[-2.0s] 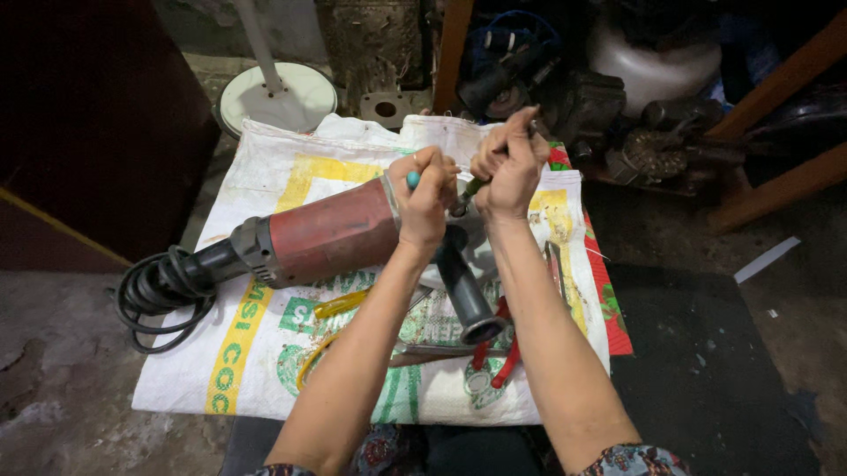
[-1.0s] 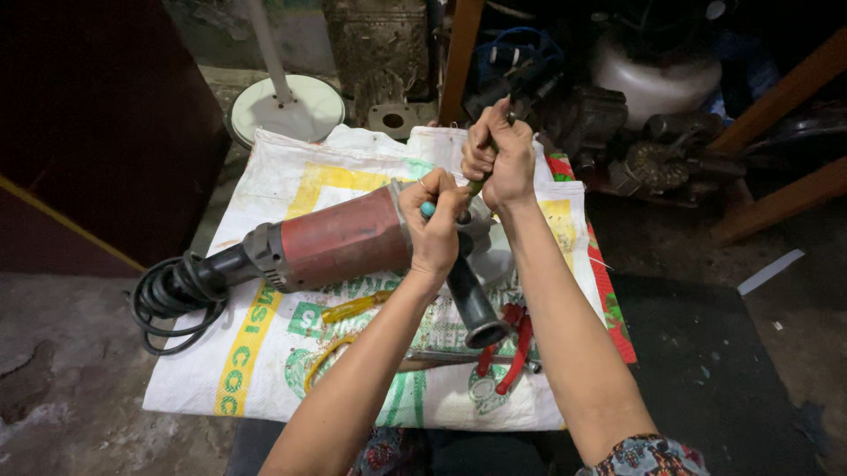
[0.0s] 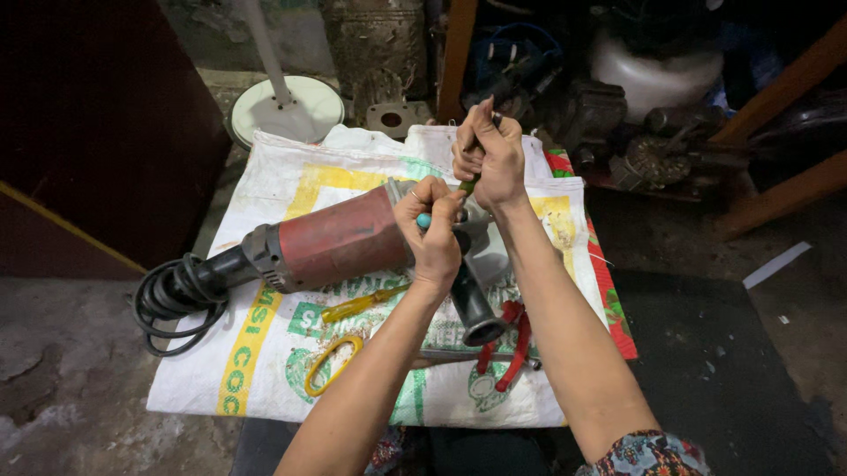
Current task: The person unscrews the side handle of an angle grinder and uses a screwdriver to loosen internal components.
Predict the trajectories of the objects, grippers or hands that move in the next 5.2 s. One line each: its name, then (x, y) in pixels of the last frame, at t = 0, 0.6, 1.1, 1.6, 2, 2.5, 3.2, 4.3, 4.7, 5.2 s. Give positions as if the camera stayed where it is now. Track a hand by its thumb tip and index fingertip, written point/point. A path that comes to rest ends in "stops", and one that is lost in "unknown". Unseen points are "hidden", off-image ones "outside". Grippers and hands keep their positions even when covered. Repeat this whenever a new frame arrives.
green-handled pliers: (454, 204) (453, 204) (455, 210) (454, 206) (464, 195) (478, 189) (452, 203) (470, 191) (472, 189) (453, 202)
left hand: (454, 194)/(439, 218) (448, 195)/(438, 218) (458, 201)/(447, 224) (448, 195)/(442, 217) (445, 152)/(446, 180) (472, 140)/(468, 160) (444, 187)/(433, 211) (453, 127)/(441, 157) (459, 124)/(466, 146) (443, 182)/(435, 208)
right hand: (491, 102)/(474, 148) (487, 103)/(472, 147) (496, 116)/(480, 154) (506, 115)/(489, 154) (552, 126)/(517, 166) (566, 123)/(533, 159) (492, 100)/(480, 147) (555, 135)/(521, 172) (562, 123)/(529, 161) (487, 101)/(475, 146)

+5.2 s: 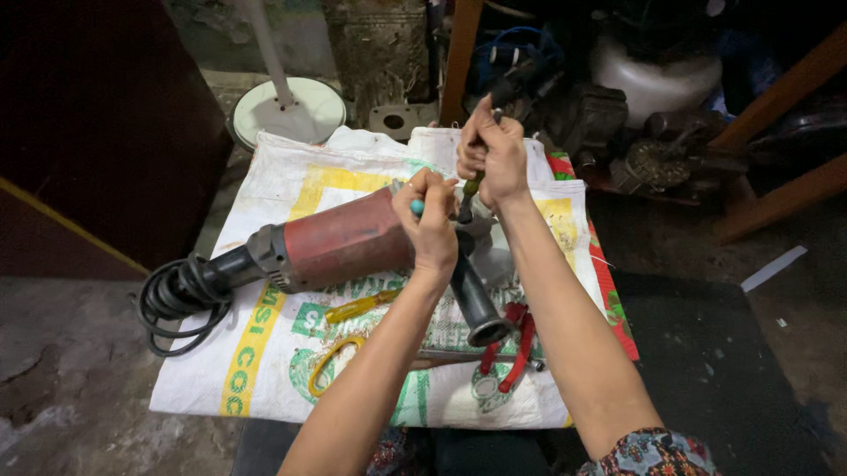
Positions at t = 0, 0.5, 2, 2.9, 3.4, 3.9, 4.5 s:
green-handled pliers: (457, 200) (455, 203) (471, 189) (459, 198) stops
left hand: (447, 179)/(439, 205) (446, 200)/(436, 221) (457, 123)/(447, 152) (458, 186)/(445, 210) (457, 197)/(445, 220) (462, 200)/(452, 221) (455, 189)/(445, 212)
right hand: (491, 99)/(479, 144) (467, 103)/(468, 154) (544, 125)/(517, 165) (493, 95)/(482, 142) (484, 105)/(475, 151) (482, 104)/(474, 150) (503, 105)/(490, 150)

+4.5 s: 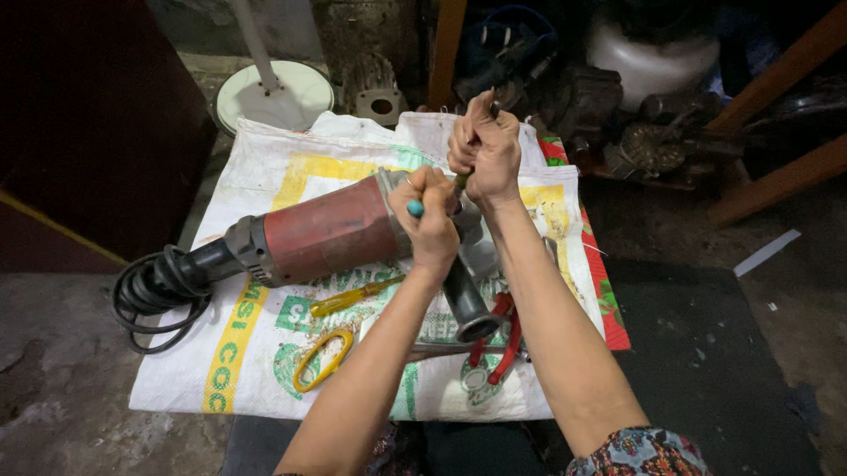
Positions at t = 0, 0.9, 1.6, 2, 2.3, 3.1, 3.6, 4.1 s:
green-handled pliers: (447, 196) (449, 182) (459, 165) (404, 247) (392, 281) (392, 305) (406, 320) (420, 400)
left hand: (444, 184)/(434, 207) (426, 122)/(409, 147) (408, 200)/(398, 180) (386, 183)/(388, 170) (395, 191)/(388, 170) (388, 180)/(383, 178) (389, 177)/(382, 181) (423, 228)/(379, 141)
right hand: (491, 95)/(480, 142) (497, 97)/(481, 131) (472, 124)/(447, 133) (386, 262)/(395, 232) (403, 269)/(393, 259) (406, 275)/(393, 271) (428, 345)/(412, 295) (428, 302)/(444, 235)

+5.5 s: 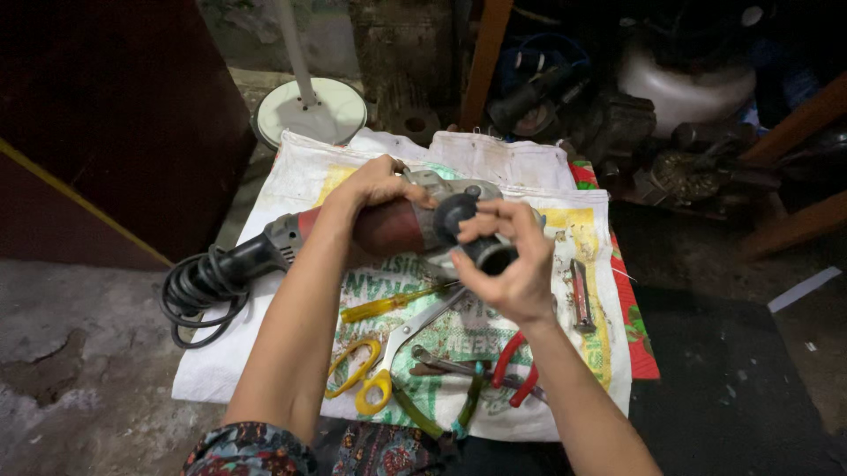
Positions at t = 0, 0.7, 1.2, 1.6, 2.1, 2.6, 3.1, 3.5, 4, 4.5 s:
red angle grinder with black side handle: (371, 230) (367, 223) (363, 219) (358, 213) (359, 212) (365, 234) (365, 233) (364, 234) (360, 225) (359, 229)
left hand: (425, 205)/(405, 176) (459, 216)/(454, 160) (454, 230)/(455, 162) (445, 200)/(434, 158) (447, 174)/(428, 152) (464, 205)/(440, 176) (463, 195)/(450, 161) (464, 208)/(456, 177) (464, 179)/(460, 154) (446, 176)/(457, 154)
right hand: (458, 250)/(483, 211) (438, 220)/(468, 175) (440, 248)/(457, 211) (425, 196)/(437, 185) (421, 169)/(440, 152) (437, 167)/(451, 157) (443, 168)/(439, 127) (451, 177)/(444, 135) (524, 144)/(516, 142) (495, 251)/(519, 242)

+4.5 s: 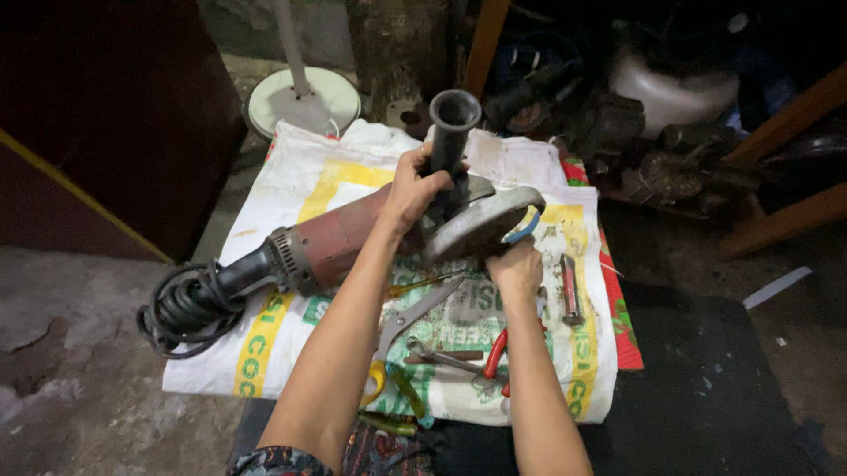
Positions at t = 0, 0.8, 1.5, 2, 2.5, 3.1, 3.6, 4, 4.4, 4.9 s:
needle-nose pliers with one blue grip: (517, 239) (570, 247) (462, 214) (465, 211) (444, 234) (429, 254) (446, 251) (455, 259) (474, 255) (458, 267)
left hand: (448, 180)/(459, 158) (451, 167)/(459, 158) (473, 204)/(463, 150) (478, 184)/(463, 152) (403, 136)/(456, 151) (404, 132)/(455, 151) (426, 124)/(451, 133) (431, 122)/(446, 133) (456, 175)/(425, 149) (414, 143)/(423, 169)
right hand: (493, 254)/(517, 244) (581, 251)/(576, 269) (465, 155)/(471, 166) (447, 224)/(486, 209) (446, 256)/(434, 266) (435, 272)/(433, 280) (448, 288)/(444, 278) (456, 289)/(456, 277) (472, 290)/(470, 282) (460, 274)/(445, 276)

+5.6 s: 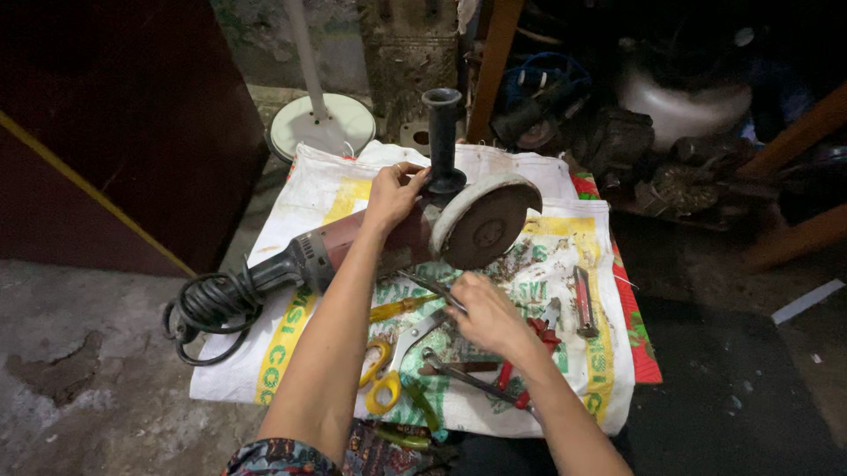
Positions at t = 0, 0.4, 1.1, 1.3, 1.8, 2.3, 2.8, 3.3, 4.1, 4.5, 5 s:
left hand: (426, 172)/(423, 174) (426, 169)/(421, 173) (422, 179)/(419, 171) (425, 183)/(415, 163) (460, 110)/(452, 84) (476, 109)/(459, 111) (476, 120)/(464, 118) (473, 115)/(474, 114) (476, 98)/(450, 113) (464, 119)/(456, 118) (462, 133)/(453, 119)
right hand: (447, 309)/(458, 304) (452, 302)/(461, 285) (437, 144)/(464, 117) (425, 177)/(453, 140) (437, 185)/(457, 153) (441, 178)/(464, 161) (446, 179)/(464, 166) (440, 180)/(464, 169) (455, 163)/(461, 164) (439, 173)/(461, 163) (449, 169)/(461, 163)

